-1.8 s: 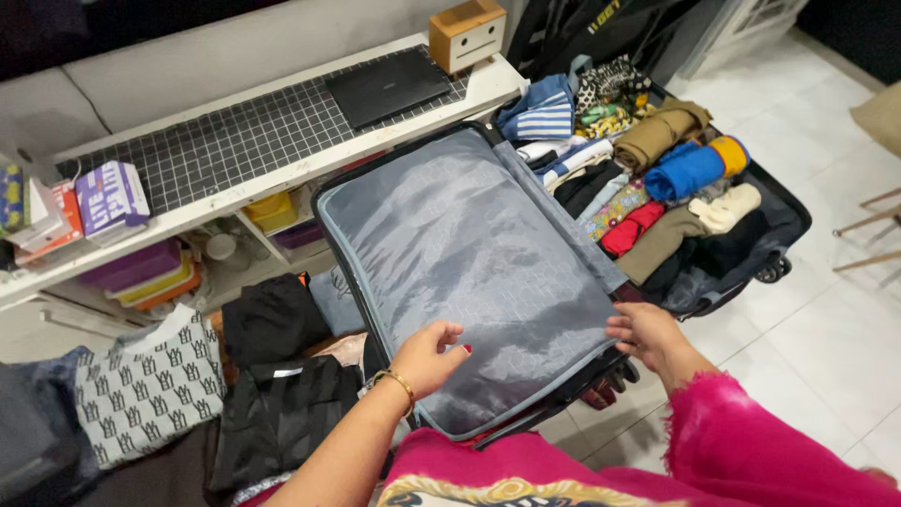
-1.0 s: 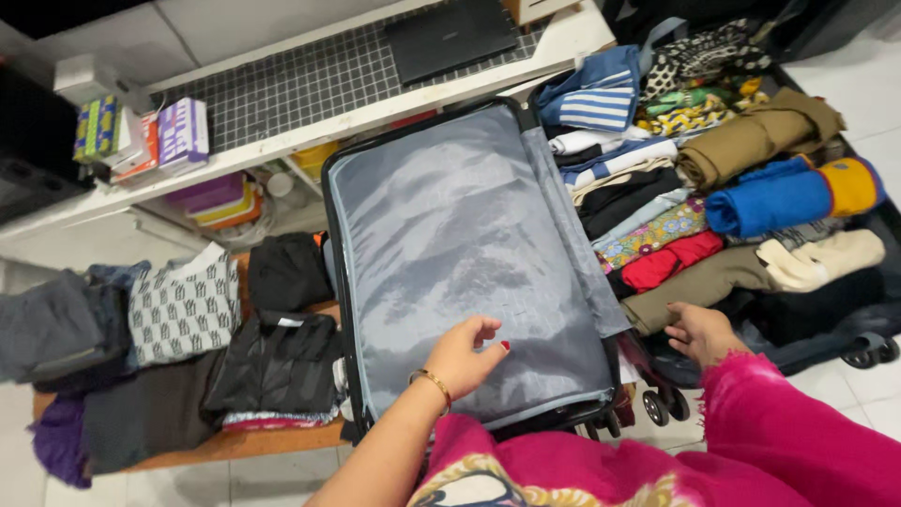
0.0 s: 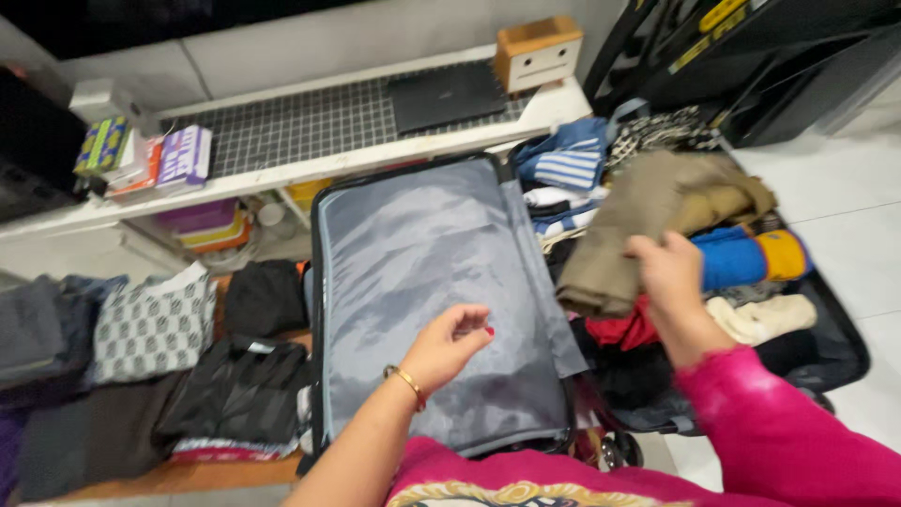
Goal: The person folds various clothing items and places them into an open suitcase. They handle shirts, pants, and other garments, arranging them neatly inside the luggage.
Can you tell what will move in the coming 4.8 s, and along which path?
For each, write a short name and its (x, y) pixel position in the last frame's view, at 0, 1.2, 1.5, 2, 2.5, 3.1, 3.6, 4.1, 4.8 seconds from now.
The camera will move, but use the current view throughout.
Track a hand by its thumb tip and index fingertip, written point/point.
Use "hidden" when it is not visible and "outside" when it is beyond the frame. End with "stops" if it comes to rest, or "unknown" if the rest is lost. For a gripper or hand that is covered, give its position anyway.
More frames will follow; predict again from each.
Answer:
olive green printed T-shirt: (633, 230) (214, 259) (227, 276) (262, 269) (258, 289) (332, 327) (429, 325) (426, 329) (420, 338)
left hand: (492, 332)/(489, 313) (172, 229)/(253, 212) (244, 247)/(278, 222) (213, 231)/(257, 220) (301, 227)/(317, 206) (334, 288)/(354, 276) (315, 284)/(330, 275) (254, 313)/(264, 310) (280, 344)/(270, 339)
right hand: (631, 240)/(635, 240) (268, 241)/(265, 214) (223, 238)/(240, 219) (392, 171)/(395, 177) (270, 280)/(304, 237) (360, 272)/(353, 262) (542, 266)/(536, 257) (609, 274)/(611, 264) (525, 354)/(525, 338)

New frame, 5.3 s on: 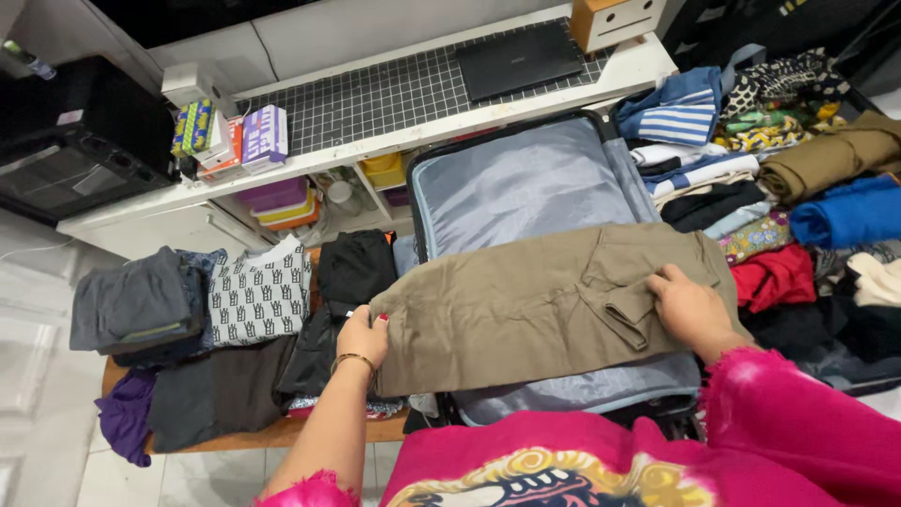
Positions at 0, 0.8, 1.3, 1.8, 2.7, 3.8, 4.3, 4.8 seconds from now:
olive green printed T-shirt: (542, 310) (551, 309) (542, 308) (538, 308) (544, 308) (642, 297) (695, 279) (754, 201)
left hand: (385, 316)/(374, 313) (389, 316)/(380, 312) (385, 311)/(377, 307) (387, 312)/(380, 309) (396, 311)/(389, 302) (582, 310)/(542, 299) (702, 268)/(696, 230) (698, 260)/(631, 185)
right hand: (661, 300)/(651, 284) (711, 291)/(711, 295) (663, 303)/(652, 296) (688, 290)/(682, 276) (633, 304)/(635, 283) (763, 252)/(777, 236) (734, 256)/(694, 281) (717, 190)/(650, 207)

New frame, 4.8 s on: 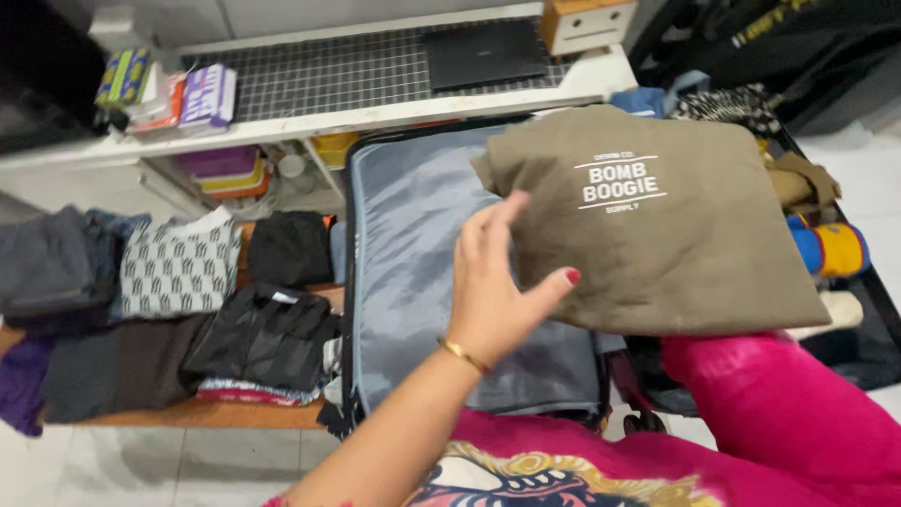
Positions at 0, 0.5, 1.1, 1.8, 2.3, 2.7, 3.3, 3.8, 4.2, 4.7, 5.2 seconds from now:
olive green printed T-shirt: (655, 225) (493, 262) (417, 255) (458, 305) (446, 325) (288, 267) (196, 289) (176, 280) stops
left hand: (570, 277)/(516, 196) (319, 260)/(361, 258) (292, 243)/(308, 249) (395, 342)/(396, 345) (380, 339)/(384, 332) (162, 309)/(184, 289) (76, 315)/(81, 296) (116, 349)/(95, 366) (218, 307)/(221, 297) (386, 323)/(390, 313) (461, 330)/(469, 321)
right hand: (620, 210)/(561, 220) (500, 192)/(438, 199) (452, 255)/(445, 232) (500, 298)/(505, 308) (474, 317)/(471, 294) (303, 284)/(309, 237) (180, 303)/(181, 263) (249, 300)/(267, 285) (300, 299)/(308, 293) (491, 317)/(492, 316) (605, 341)/(602, 341)

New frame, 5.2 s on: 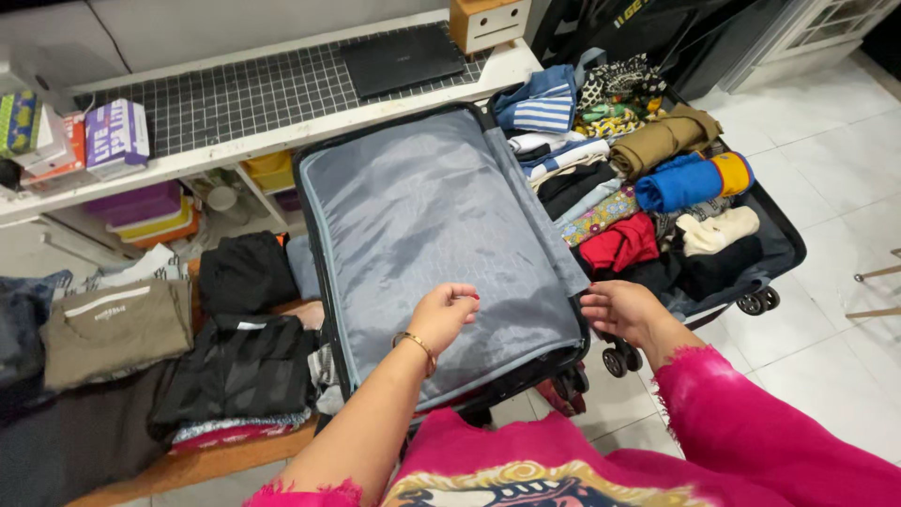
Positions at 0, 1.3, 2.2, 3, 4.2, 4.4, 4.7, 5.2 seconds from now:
blue and yellow pants: (693, 182) (704, 180) (669, 167) (461, 210) (447, 196) (439, 224) (469, 247) (453, 280)
left hand: (471, 302)/(474, 294) (555, 218)/(547, 218) (547, 222)/(539, 222) (437, 208)/(440, 203) (430, 170)/(459, 157) (396, 184)/(422, 170) (333, 260)/(332, 242) (333, 292)/(311, 285)
right hand: (595, 287)/(591, 289) (678, 185)/(679, 206) (664, 172)/(648, 172) (502, 195)/(476, 167) (486, 251)/(465, 259) (525, 258)/(519, 250) (613, 224)/(610, 218) (554, 260)/(575, 233)

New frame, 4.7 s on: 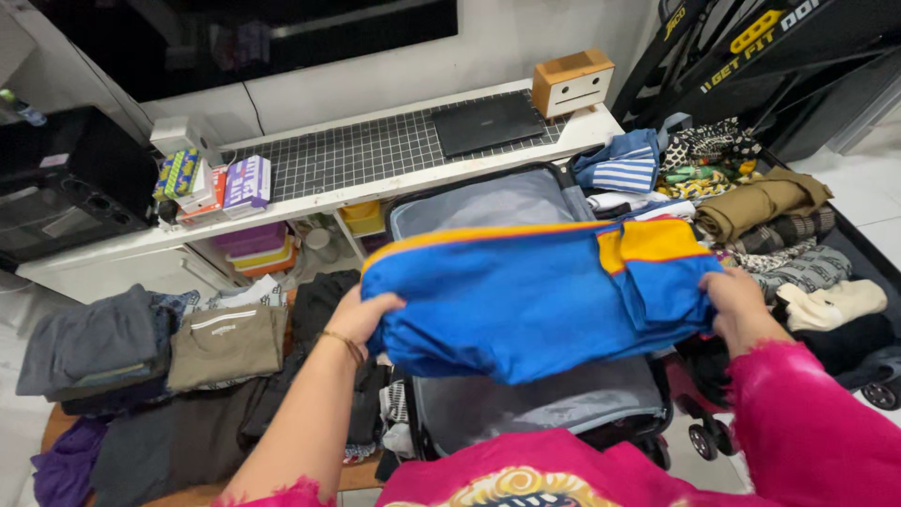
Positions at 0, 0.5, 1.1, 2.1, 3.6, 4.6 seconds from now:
blue and yellow pants: (535, 299) (512, 339) (547, 329) (484, 358) (539, 359) (505, 314)
left hand: (404, 301)/(405, 284) (402, 331)/(384, 322) (395, 339)/(360, 334) (385, 371)/(360, 332) (430, 401)/(426, 394) (469, 329)/(469, 326)
right hand: (699, 287)/(696, 280) (629, 319)/(654, 293) (712, 255)/(719, 243) (542, 324)/(561, 301) (554, 338)/(575, 310) (547, 291)/(537, 304)

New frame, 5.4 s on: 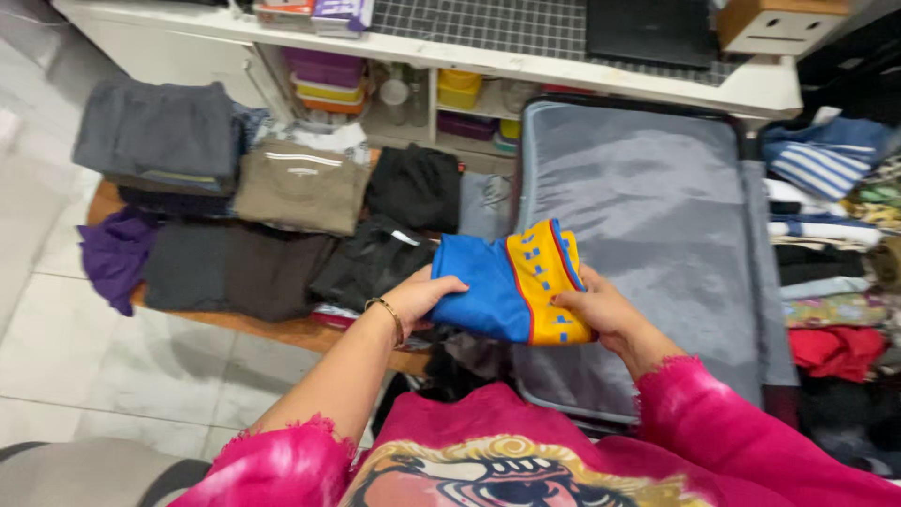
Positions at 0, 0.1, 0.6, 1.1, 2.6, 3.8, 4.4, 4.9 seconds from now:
blue and yellow pants: (510, 286) (484, 280) (428, 202) (406, 211) stops
red and black garment: (836, 351) (836, 351) (836, 351) (836, 351) (836, 351) (857, 325) (866, 340) outside
left hand: (458, 291)/(458, 277) (425, 297)/(431, 276) (350, 221)/(342, 160) (350, 301)/(329, 268) (699, 351)/(691, 321) (821, 347)/(789, 321) (797, 336)/(766, 311) outside/(843, 247)
right hand: (556, 303)/(547, 278) (521, 292)/(517, 263) (448, 219)/(451, 191) (479, 305)/(479, 300) (809, 399)/(806, 399) (849, 341)/(845, 308) (852, 325)/(855, 311) outside

